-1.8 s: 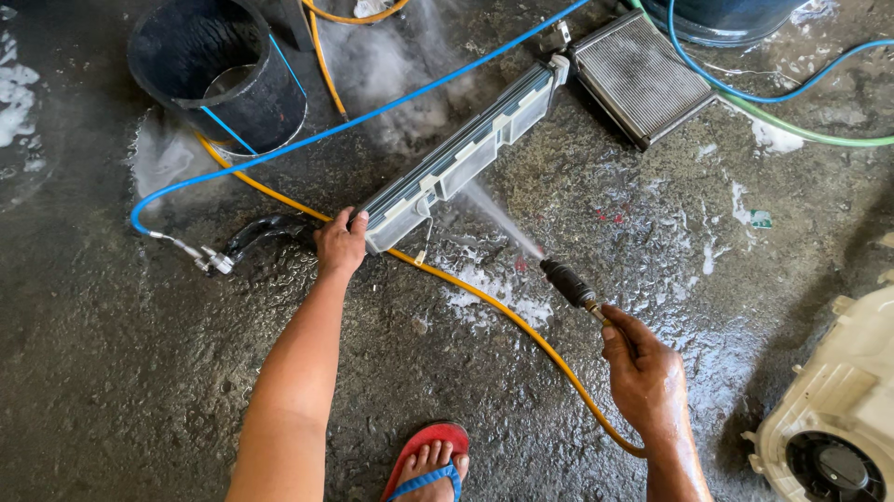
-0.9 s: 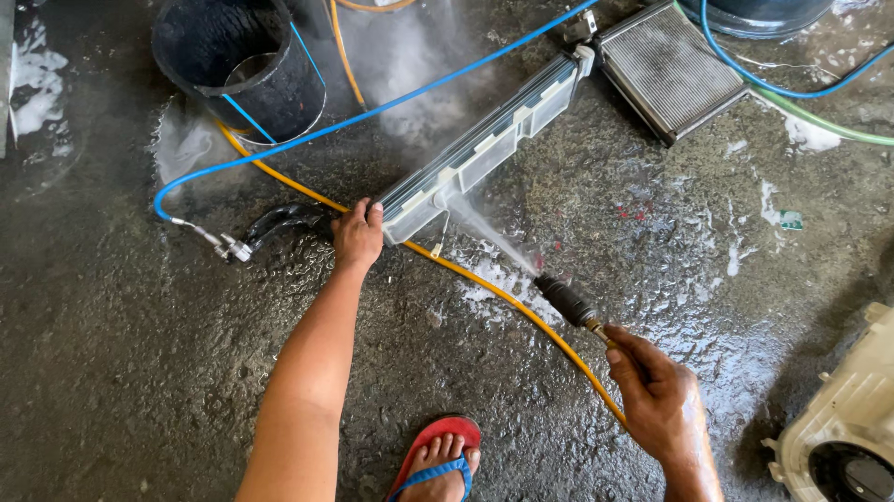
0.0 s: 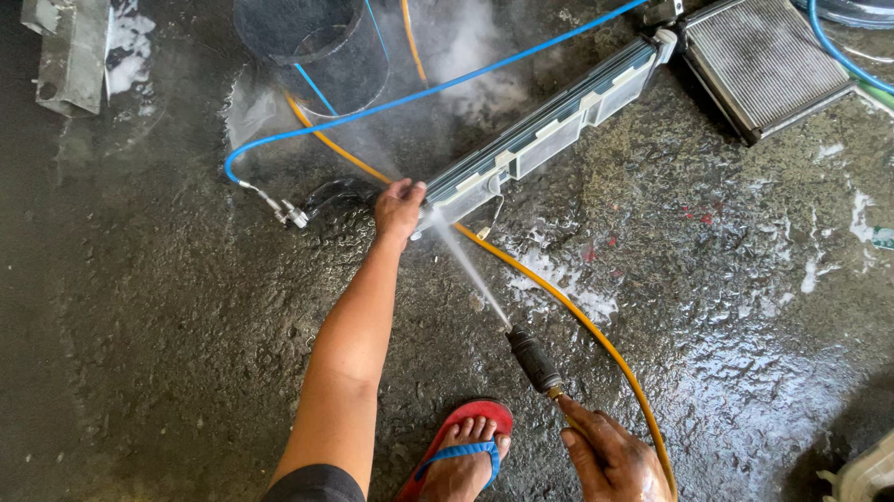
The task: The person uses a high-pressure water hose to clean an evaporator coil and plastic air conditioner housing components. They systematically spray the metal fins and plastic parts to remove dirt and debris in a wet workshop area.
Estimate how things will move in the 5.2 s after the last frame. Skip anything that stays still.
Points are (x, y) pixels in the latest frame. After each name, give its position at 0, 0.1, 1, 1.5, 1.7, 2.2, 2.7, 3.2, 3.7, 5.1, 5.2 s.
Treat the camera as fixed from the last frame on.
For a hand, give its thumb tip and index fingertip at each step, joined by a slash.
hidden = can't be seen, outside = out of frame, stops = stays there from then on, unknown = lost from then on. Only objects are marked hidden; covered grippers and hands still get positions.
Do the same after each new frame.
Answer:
black spray nozzle on yellow hose: (535, 361) (528, 367) (570, 367) (571, 372) (573, 369) (590, 354) (553, 367) (522, 391) (514, 403) (829, 294) (827, 286)
left hand: (421, 182)/(408, 178) (407, 186)/(403, 183) (404, 206)/(396, 200) (408, 207)/(397, 195) (408, 208)/(396, 195) (406, 207)/(395, 195) (408, 204)/(396, 192) (404, 205)/(394, 195) (387, 199)/(385, 198) (434, 235)/(391, 179) (435, 233)/(396, 179)
right hand: (566, 433)/(570, 397) (556, 442)/(561, 404) (597, 442)/(605, 418) (612, 448)/(615, 422) (606, 445)/(608, 416) (608, 425)/(617, 401) (573, 434)/(583, 407) (561, 463)/(562, 435) (560, 469)/(555, 439) (877, 362)/(889, 345) (876, 356)/(888, 336)

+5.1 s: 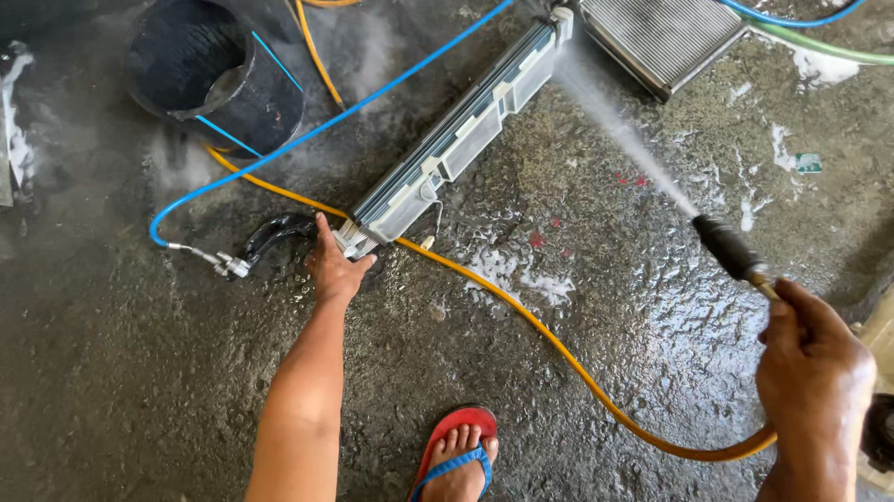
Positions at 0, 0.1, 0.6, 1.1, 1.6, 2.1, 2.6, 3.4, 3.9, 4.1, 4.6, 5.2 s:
evaporator coil with white plastic frame: (454, 132) (455, 132) (440, 113) (430, 96) (425, 85) (433, 83) (428, 81) (407, 76) stops
black spray nozzle on yellow hose: (728, 248) (725, 240) (689, 269) (634, 334) (576, 360) (525, 402) (563, 364) (683, 161) (682, 139) (673, 139) (657, 152) (569, 241)
left hand: (374, 260)/(315, 214) (373, 257)/(320, 213) (356, 233)/(311, 199) (328, 189)/(310, 172) (316, 176)/(301, 162) (307, 160)/(294, 163) (298, 159)/(274, 148) (261, 139)/(284, 154) (261, 140)/(281, 149) (262, 137)/(282, 148) (266, 142)/(290, 159) (269, 145)/(296, 166)
right hand: (779, 306)/(788, 287) (777, 300)/(786, 277) (748, 336)/(753, 305) (701, 417)/(701, 383) (647, 440)/(643, 409) (607, 451)/(614, 457) (632, 441)/(626, 407) (740, 203)/(745, 186) (733, 177)/(732, 161) (726, 177)/(726, 162) (708, 190)/(707, 176) (615, 302)/(612, 274)

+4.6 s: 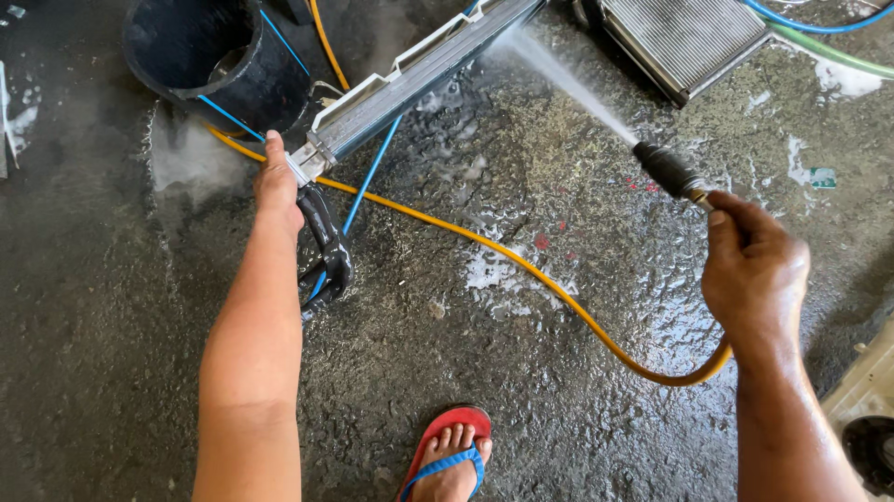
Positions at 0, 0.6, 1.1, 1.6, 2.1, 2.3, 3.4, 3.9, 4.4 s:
black spray nozzle on yellow hose: (668, 172) (573, 258) (496, 324) (487, 330) (481, 351) (478, 360) (501, 330) (503, 329) (515, 314)
left hand: (271, 134)/(294, 151) (273, 138)/(300, 159) (268, 140)/(295, 162) (266, 140)/(295, 161) (271, 147)/(303, 168) (267, 150)/(297, 173) (267, 146)/(305, 169) stops
right hand: (716, 215)/(716, 200) (615, 323)/(614, 294) (544, 389)/(539, 358) (534, 397)/(527, 367) (535, 422)/(524, 389) (533, 433)/(521, 399) (546, 401)/(541, 369) (548, 395)/(543, 363) (553, 382)/(551, 351)

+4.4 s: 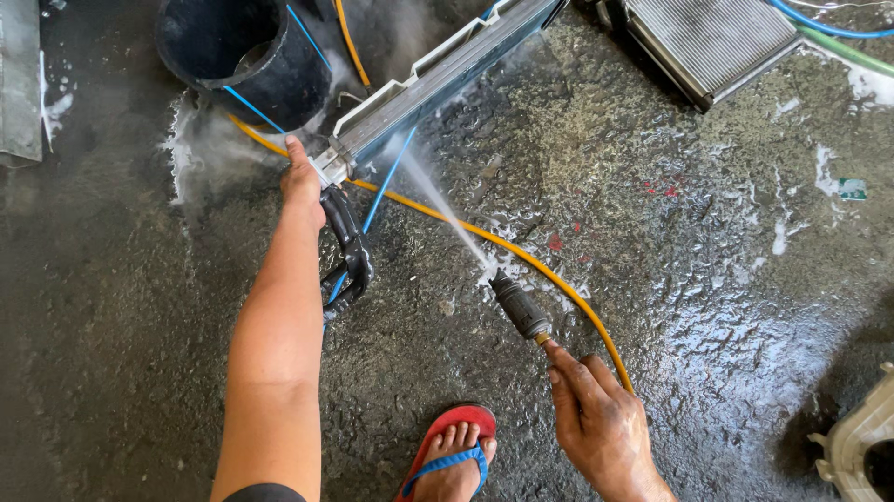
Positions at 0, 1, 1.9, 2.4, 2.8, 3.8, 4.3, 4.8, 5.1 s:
evaporator coil with white plastic frame: (444, 70) (441, 71) (439, 73) (448, 70) (450, 71) (454, 70) (465, 83) (462, 81) (469, 91)
black spray nozzle on yellow hose: (520, 307) (620, 231) (699, 178) (712, 180) (717, 182) (600, 274) (807, 154) (799, 142) (772, 126)
left hand: (289, 134)/(323, 159) (289, 131)/(322, 157) (279, 135)/(306, 162) (286, 134)/(314, 160) (288, 135)/(317, 164) (309, 141)/(323, 155) (338, 151)/(318, 149) (337, 153)/(316, 151) (344, 160)/(324, 157)
right hand: (554, 376)/(553, 344) (658, 291)/(664, 270) (737, 227)/(737, 216) (755, 225)/(754, 214) (761, 230)/(758, 216) (647, 329)/(642, 304) (879, 205)/(872, 189) (870, 184)/(863, 165) (836, 165)/(826, 151)

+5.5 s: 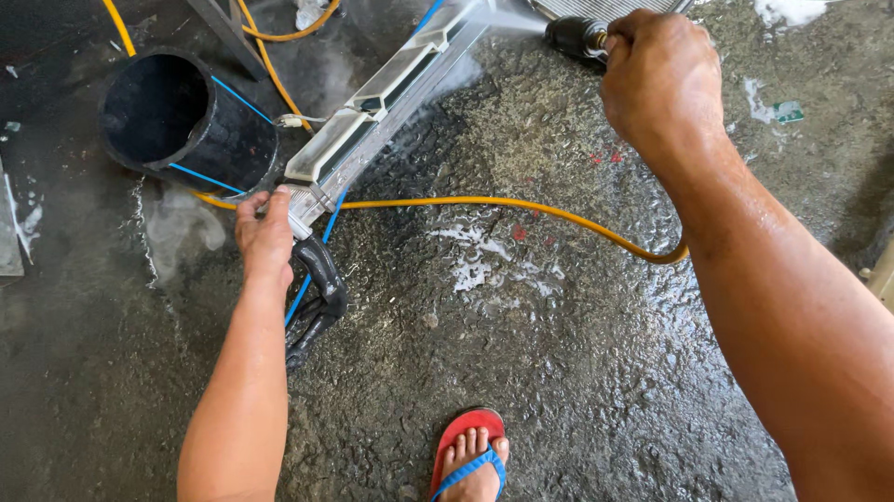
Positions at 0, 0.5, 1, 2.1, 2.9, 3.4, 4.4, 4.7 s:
evaporator coil with white plastic frame: (384, 112) (382, 109) (376, 107) (370, 99) (373, 100) (370, 112) (381, 159) (382, 164)
black spray nozzle on yellow hose: (576, 36) (553, 52) (582, 33) (407, 164) (367, 237) (611, 114) (534, 86) (373, 241)
left hand: (283, 190)/(270, 194) (275, 188)/(268, 195) (260, 180)/(260, 188) (251, 179)/(256, 190) (254, 178)/(250, 182) (295, 214)/(243, 185) (332, 284)/(307, 266) (318, 260)/(310, 248)
right hand: (615, 38)/(617, 34) (593, 57)/(589, 52) (626, 25)/(625, 27) (461, 201)/(460, 166) (469, 304)/(422, 228) (703, 134)/(691, 115) (632, 41)/(607, 21) (430, 239)/(433, 213)

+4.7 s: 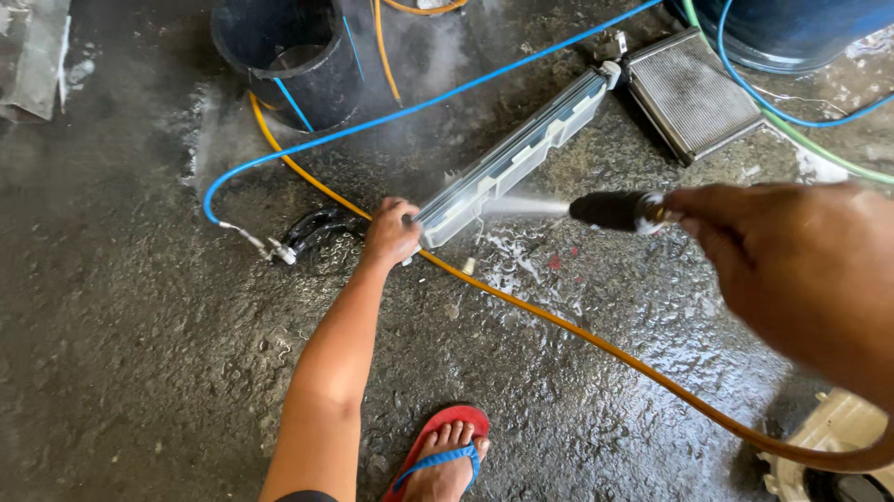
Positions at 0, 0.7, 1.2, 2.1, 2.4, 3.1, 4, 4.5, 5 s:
evaporator coil with white plastic frame: (510, 159) (507, 158) (542, 133) hidden hidden hidden outside outside outside
black spray nozzle on yellow hose: (615, 211) (783, 103) (886, 157) outside outside hidden hidden hidden outside
left hand: (423, 215)/(416, 203) (407, 261)/(377, 216) (448, 245)/(420, 195) unknown
right hand: (684, 221)/(670, 207) (843, 85)/(832, 77) outside unknown

